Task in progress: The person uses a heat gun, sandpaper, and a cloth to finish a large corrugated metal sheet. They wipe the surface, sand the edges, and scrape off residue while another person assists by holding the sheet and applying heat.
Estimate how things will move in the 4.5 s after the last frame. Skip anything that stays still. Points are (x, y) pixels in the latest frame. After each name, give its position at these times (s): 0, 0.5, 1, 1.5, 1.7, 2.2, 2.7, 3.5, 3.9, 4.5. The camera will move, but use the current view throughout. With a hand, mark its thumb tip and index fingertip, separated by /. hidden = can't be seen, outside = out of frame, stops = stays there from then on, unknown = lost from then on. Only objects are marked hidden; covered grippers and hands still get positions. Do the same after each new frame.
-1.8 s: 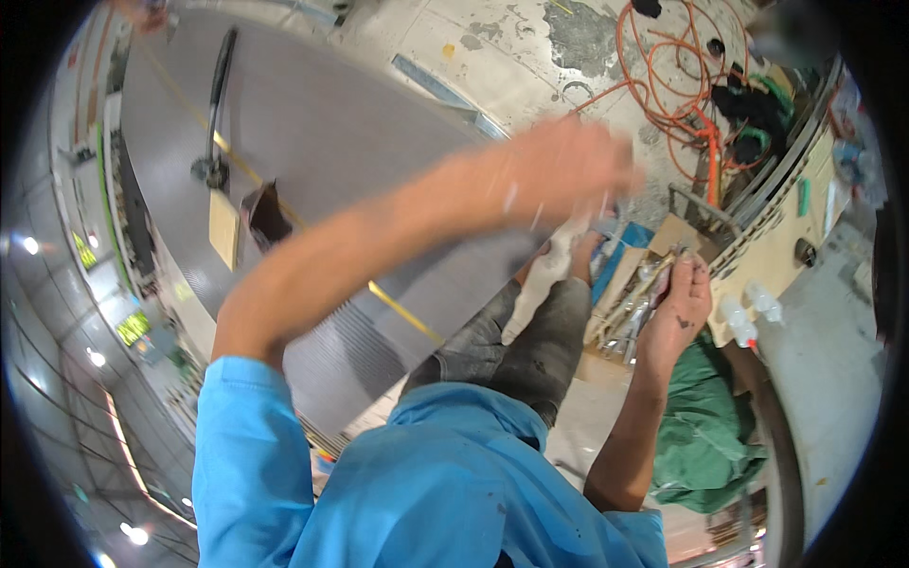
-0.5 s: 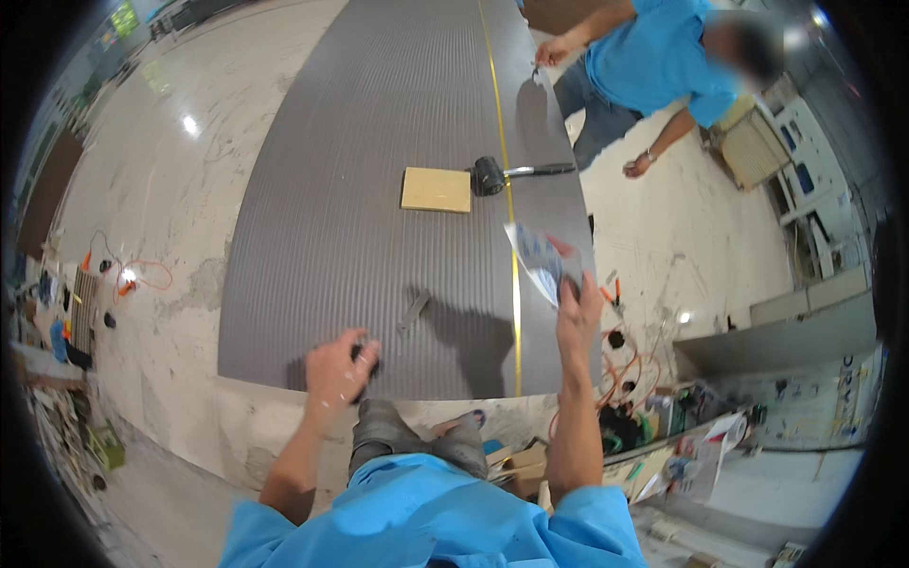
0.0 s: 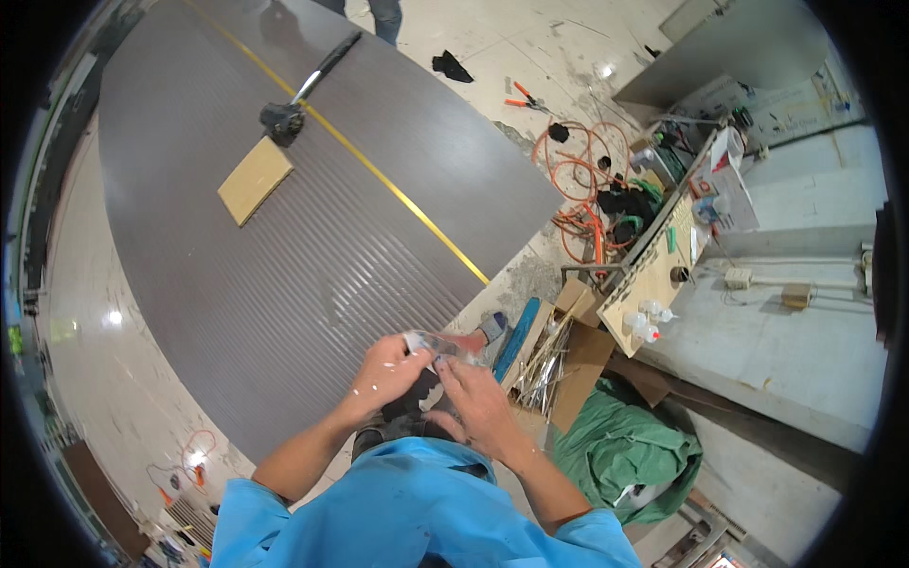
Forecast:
red sandpaper sheet with white printed back: (443, 345) (533, 260) (508, 262) (557, 215) (563, 187) (541, 194) (516, 172) (549, 210) (551, 192) (590, 293)
black wiping cloth: (412, 393) (378, 271) (377, 273) (374, 276) (376, 275) (375, 275) (374, 274) (377, 277) (377, 277) (491, 234)
left hand: (425, 347)/(428, 356) (410, 274)/(405, 256) (400, 281)/(396, 259) (397, 287)/(393, 264) (399, 287)/(395, 264) (403, 288)/(397, 264) (400, 284)/(395, 261) (396, 280)/(390, 261) (398, 278)/(394, 259) (520, 271)/(526, 251)
right hand: (443, 408)/(443, 370) (524, 282)/(526, 259) (506, 261)/(502, 241) (554, 237)/(560, 198) (576, 210)/(566, 179) (555, 212)/(547, 181) (545, 203)/(537, 176) (553, 224)/(556, 199) (550, 216)/(550, 191) (590, 305)/(597, 288)

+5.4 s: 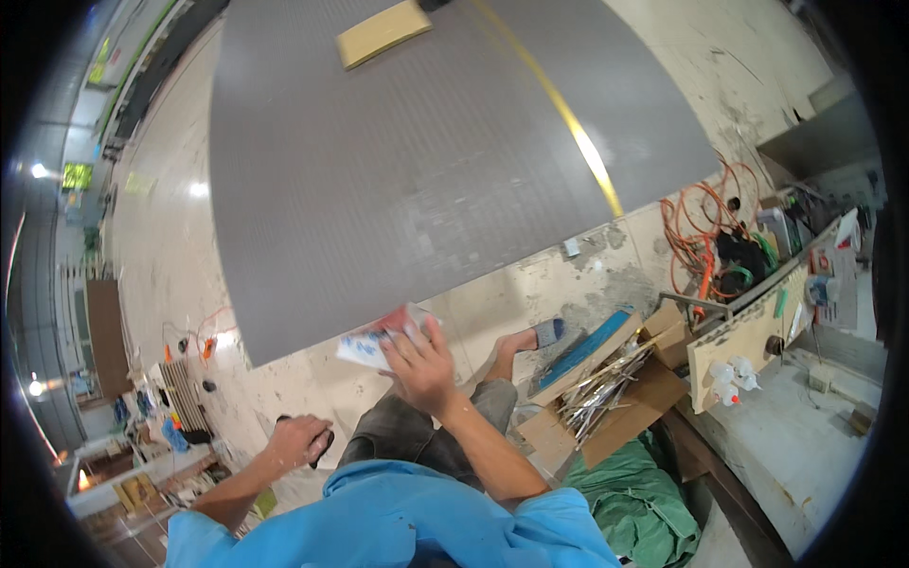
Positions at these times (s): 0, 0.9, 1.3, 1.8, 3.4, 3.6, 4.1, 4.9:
red sandpaper sheet with white printed back: (384, 338) (444, 421) (541, 412) (602, 383) (695, 335) (728, 303) (803, 209) (399, 33)
black wiping cloth: (310, 437) (247, 353) (366, 330) (273, 185) (507, 73) (600, 312) (523, 96) (481, 51)
left hand: (328, 435)/(329, 426) (258, 374)/(236, 351) (422, 362)/(415, 362) (298, 153)/(297, 138) (558, 83)/(559, 48) (583, 327)/(597, 306) (557, 146)/(540, 104) (400, 11)/(397, 28)
right hand: (393, 360)/(392, 332) (430, 428)/(436, 406) (546, 423)/(541, 418) (616, 388)/(606, 401) (711, 314)/(695, 327) (752, 292)/(729, 298) (808, 200)/(806, 205) (472, 30)/(472, 11)

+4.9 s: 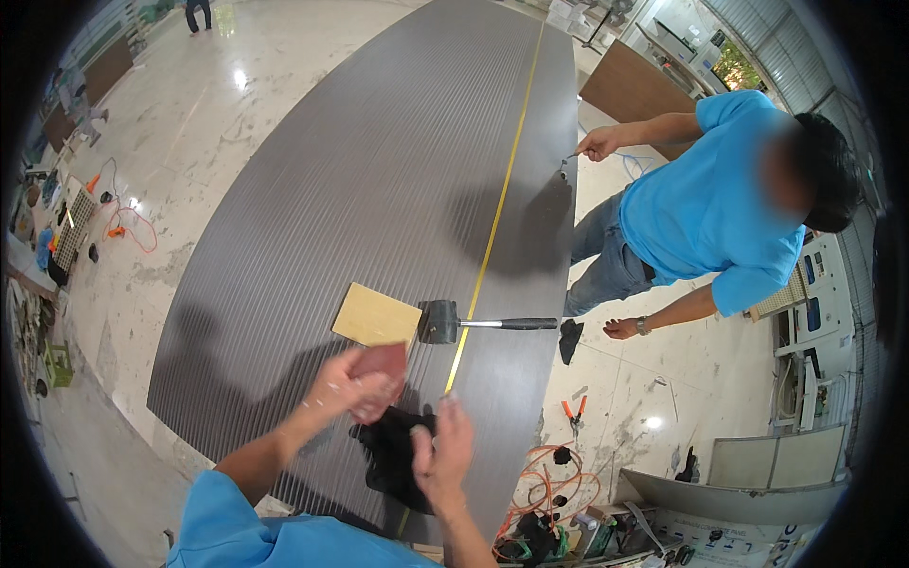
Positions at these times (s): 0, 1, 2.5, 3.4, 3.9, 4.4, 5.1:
red sandpaper sheet with white printed back: (381, 365) (297, 324) stops
black wiping cloth: (396, 454) (465, 463) (569, 228) (513, 531) (391, 517) (169, 393) (153, 378)
black rubber mallet: (469, 322) (459, 273) (371, 251) stops
left hand: (384, 384)/(383, 361) (440, 291)/(442, 282) (432, 440)/(432, 417) (506, 528)/(501, 515) (424, 508)/(407, 495) (176, 394)/(164, 387) (154, 377)/(147, 370)
right hand: (409, 432)/(430, 406) (439, 481)/(464, 457) (556, 233)/(567, 217) (495, 557)/(493, 537) (475, 472)/(478, 446) stops

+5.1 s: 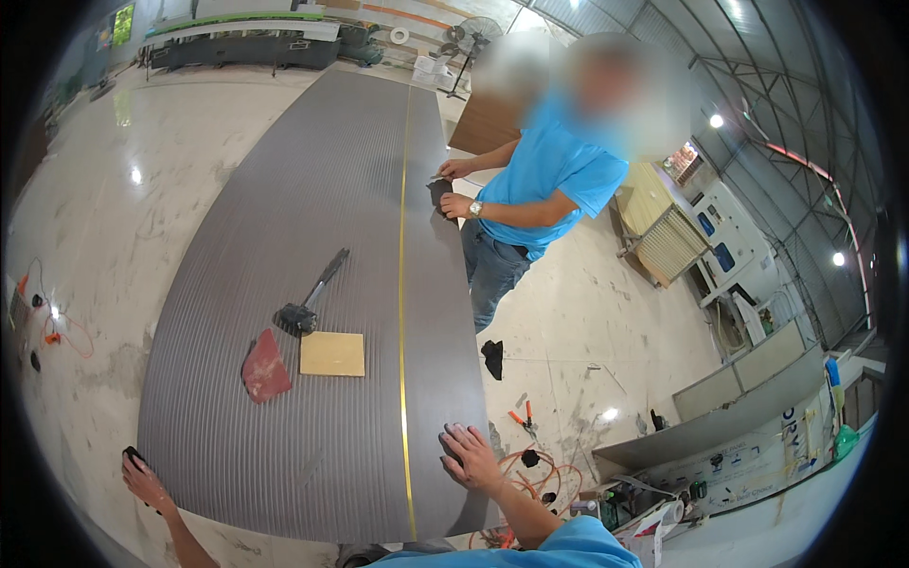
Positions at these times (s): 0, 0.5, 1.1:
black wiping cloth: (134, 457) (328, 520) (452, 491)
left hand: (133, 458)/(125, 454) (353, 533)/(345, 516) (486, 518)/(496, 502)
right hand: (447, 458)/(446, 435) (447, 452)/(449, 430) (494, 468)/(482, 475)

